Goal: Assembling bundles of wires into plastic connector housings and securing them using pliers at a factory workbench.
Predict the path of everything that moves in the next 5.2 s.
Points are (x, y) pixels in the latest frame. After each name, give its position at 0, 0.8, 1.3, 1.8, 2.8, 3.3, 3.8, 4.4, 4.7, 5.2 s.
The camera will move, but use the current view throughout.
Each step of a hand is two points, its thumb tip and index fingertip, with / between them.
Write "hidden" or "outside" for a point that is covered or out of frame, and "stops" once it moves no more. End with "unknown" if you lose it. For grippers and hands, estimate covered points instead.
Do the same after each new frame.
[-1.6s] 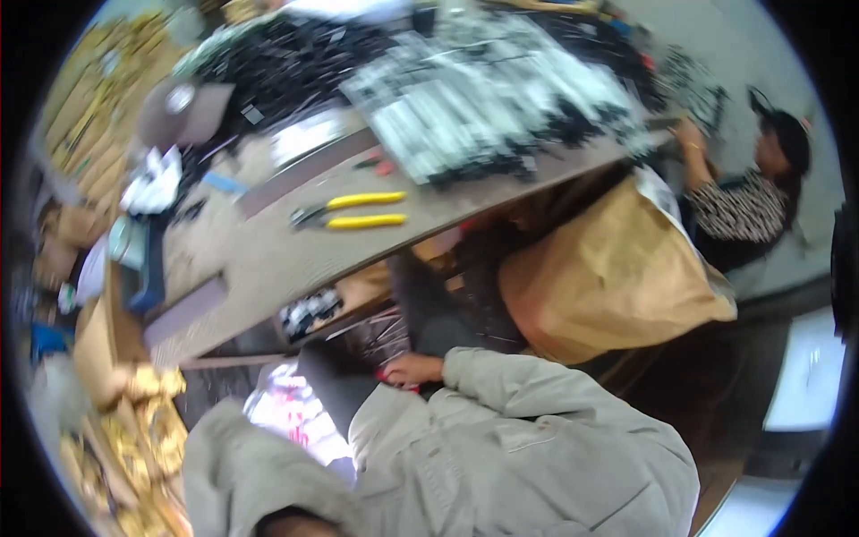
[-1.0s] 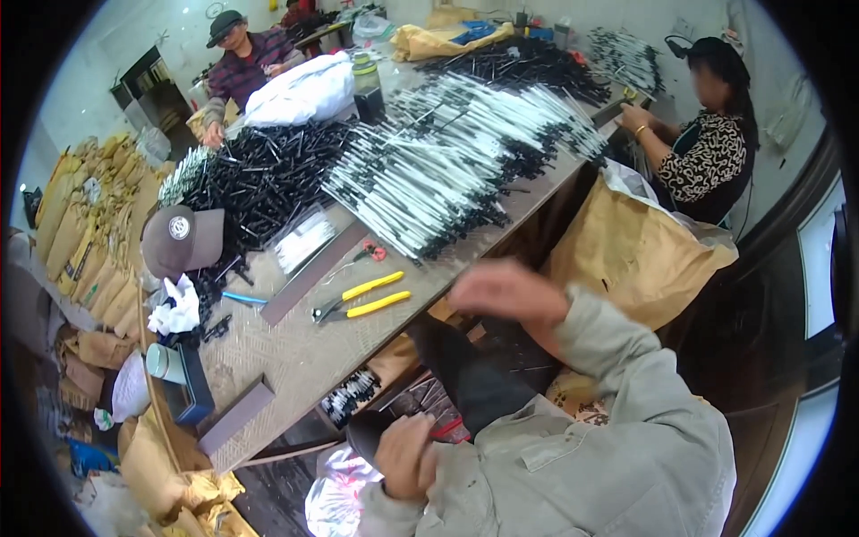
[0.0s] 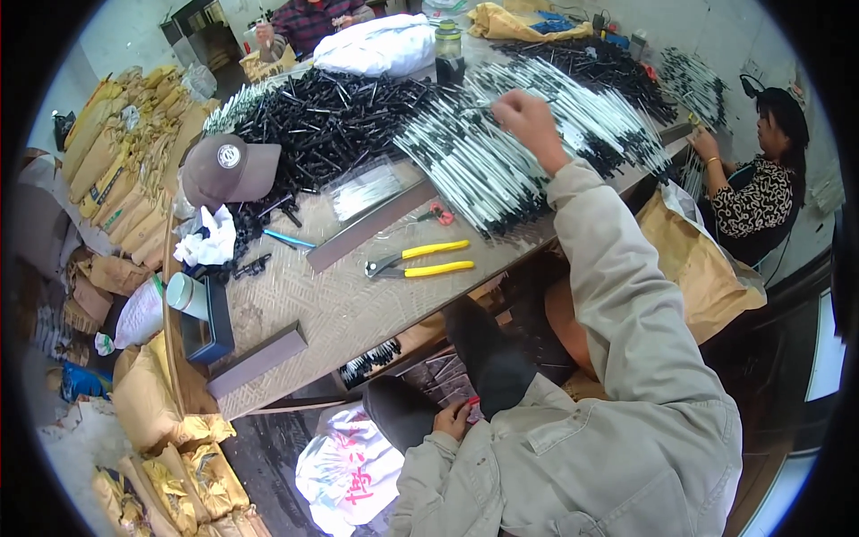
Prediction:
bundle of white rods with black tips: hidden (686, 311) (545, 266) (463, 331) (454, 344) (463, 352) (442, 330) (446, 351) (464, 353) (476, 340)
left hand: (468, 407)/(466, 401) (551, 334)/(550, 312) (476, 310)/(460, 281) (415, 306)/(425, 288) (402, 330)/(409, 322) (429, 326)/(449, 324) (437, 323)/(428, 307) (433, 340)/(422, 324) (454, 337)/(465, 327) (464, 310)/(483, 298)
right hand: (494, 110)/(498, 112) (775, 322)/(768, 306) (548, 294)/(538, 286) (487, 332)/(483, 321) (522, 122)/(531, 122) (659, 156)/(651, 146) (468, 345)/(469, 331) (511, 116)/(515, 116) (548, 61)/(545, 62) (545, 291)/(540, 300)

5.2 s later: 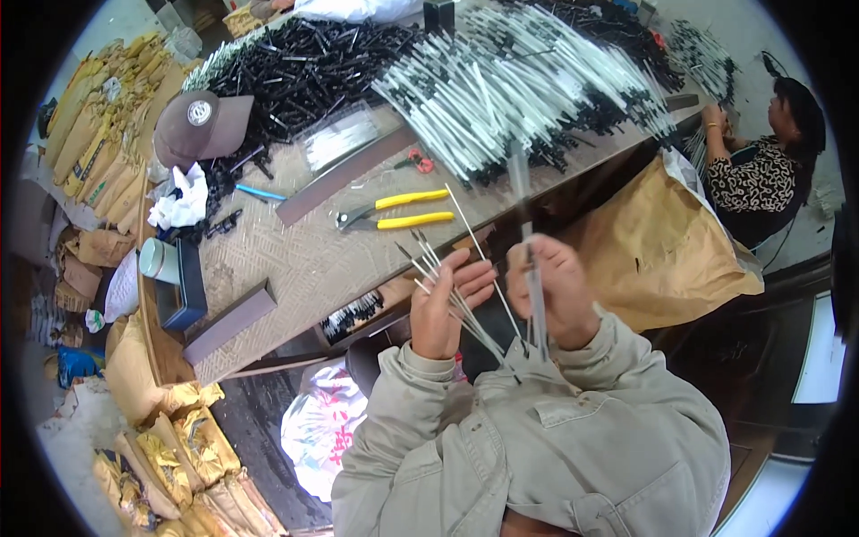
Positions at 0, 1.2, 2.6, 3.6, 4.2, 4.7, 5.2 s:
bundle of white rods with black tips: (456, 298) (445, 317) (352, 311) (360, 323) (437, 335) (413, 301) (409, 332)
left hand: (444, 265)/(466, 253) (435, 303)/(440, 284) (348, 300)/(342, 279) (325, 304)/(329, 297) (415, 312)/(450, 311) (389, 276)/(409, 253) (359, 310)/(372, 293)
right hand: (533, 250)/(527, 259) (479, 313)/(474, 319) (428, 286)/(429, 280) (430, 219)/(437, 211) (534, 8)/(532, 11) (507, 297)/(510, 289) (517, 75)/(523, 73)

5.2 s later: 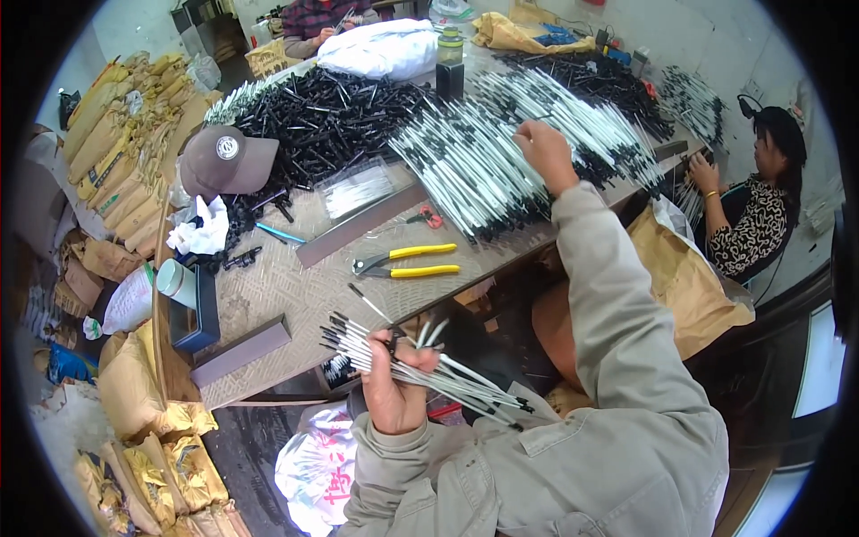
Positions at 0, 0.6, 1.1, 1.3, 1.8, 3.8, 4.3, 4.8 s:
bundle of white rods with black tips: (416, 369) (440, 375) (375, 344) (367, 352) (401, 366) (386, 371) (423, 353) (411, 372)
left hand: (371, 348)/(384, 333) (433, 350)/(440, 334) (373, 322)/(366, 313) (360, 332)/(351, 327) (362, 383)/(368, 350) (373, 365)/(360, 343) (455, 371)/(457, 355) (454, 389)/(451, 362)
right hand: (515, 138)/(520, 136) (526, 111)/(530, 110) (451, 344)/(443, 338) (435, 361)/(430, 349) (473, 155)/(476, 154) (454, 359)/(448, 355) (438, 362)/(436, 346) (454, 333)/(432, 304)

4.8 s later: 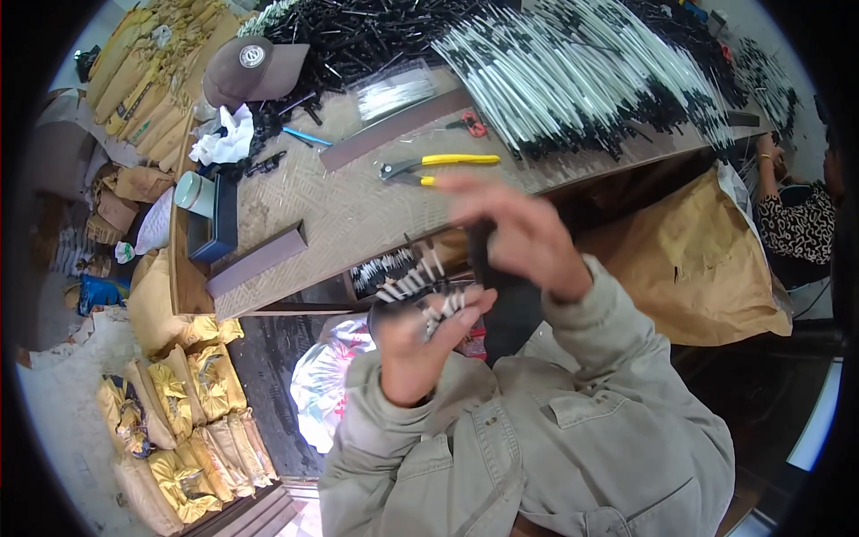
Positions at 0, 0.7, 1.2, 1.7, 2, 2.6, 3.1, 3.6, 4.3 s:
bundle of white rods with black tips: (427, 295) (421, 279) (432, 280) (386, 307) (365, 286) (409, 314) (394, 265) (395, 270) (371, 238)
left hand: (472, 323)/(474, 291) (458, 305)/(467, 281) (466, 312)/(469, 293) (451, 367)/(458, 312) (407, 289)/(409, 231) (401, 323)/(445, 320) (422, 315)/(431, 287) (418, 310)/(429, 285) (389, 267)/(401, 248)
right hand: (482, 257)/(460, 218) (431, 289)/(432, 267) (442, 298)/(447, 280) (458, 324)/(398, 325) (463, 323)/(408, 357) (438, 190)/(377, 204) (360, 144)/(361, 148) (417, 202)/(411, 195) (426, 83)/(425, 81)

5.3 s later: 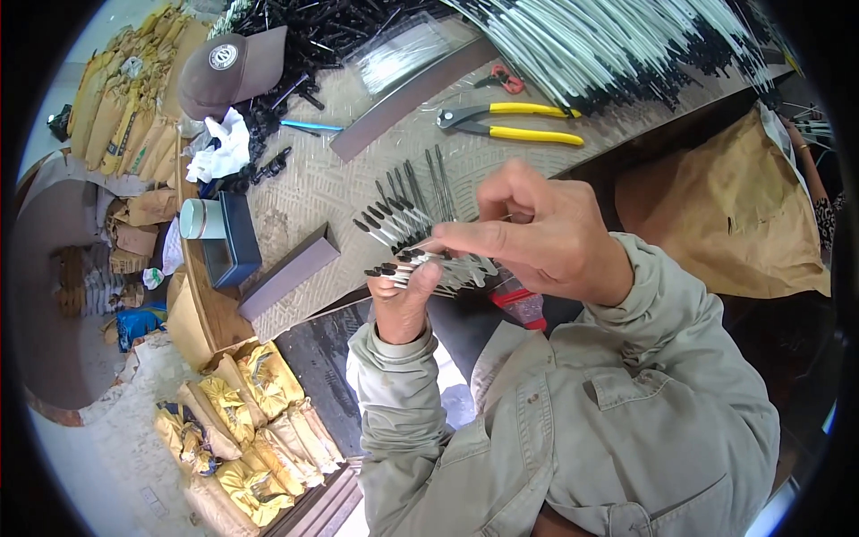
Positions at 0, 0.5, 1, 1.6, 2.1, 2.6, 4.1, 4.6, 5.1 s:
thin metal wire: (450, 244) (445, 247) (438, 244) (435, 239) (428, 247) (429, 250) (422, 253) (426, 257) (431, 262)
left hand: (434, 266)/(435, 241) (434, 268)/(427, 242) (433, 263)/(428, 237) (436, 263)/(436, 244) (411, 271)/(424, 245) (423, 267)/(428, 244) (420, 279)/(439, 245) (404, 279)/(421, 243) (419, 288)/(428, 246)
right hand: (489, 232)/(450, 226) (487, 242)/(448, 238) (490, 247)/(450, 236) (486, 244)/(435, 241) (482, 245)/(434, 238) (487, 240)/(436, 236) (476, 257)/(431, 241) (471, 245)/(440, 241) (470, 276)/(435, 250)

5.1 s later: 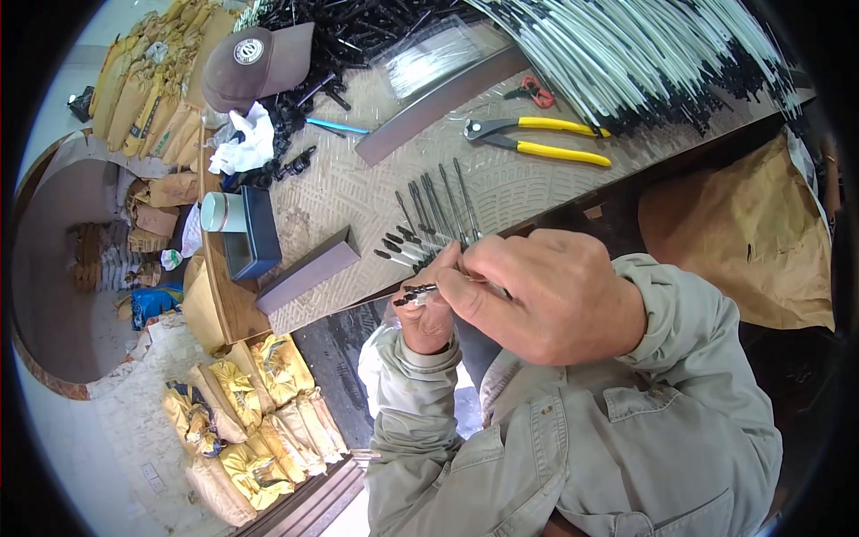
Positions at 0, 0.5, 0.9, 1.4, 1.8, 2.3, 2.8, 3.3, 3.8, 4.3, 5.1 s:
bundle of white rods with black tips: (429, 258) (425, 257) (424, 261) (420, 260) (418, 258) (423, 259) (449, 247) (439, 242) stops
thin metal wire: (450, 282) (442, 284) (435, 289) (414, 289) (410, 291) (410, 297) (440, 260) (421, 247) (417, 249) (406, 255) (408, 254)
thin metal wire: hidden hidden hidden hidden hidden hidden hidden hidden (438, 99) (451, 189) (446, 187)
left hand: (437, 299)/(448, 257) (442, 296)/(451, 254) (429, 297)/(442, 268) (414, 301)/(443, 249) (416, 297)/(449, 258) (443, 291)/(454, 259) (482, 275)/(487, 249) (466, 266)/(478, 240) stops
right hand: (487, 298)/(454, 271) (484, 291)/(460, 271) (475, 283)/(459, 278) (439, 294)/(411, 283) (435, 294)/(429, 286) (437, 300)/(420, 286) (416, 48)/(430, 49) (444, 49)/(447, 49) (449, 94)/(438, 101) (511, 187)/(467, 180) (484, 183)/(465, 177)

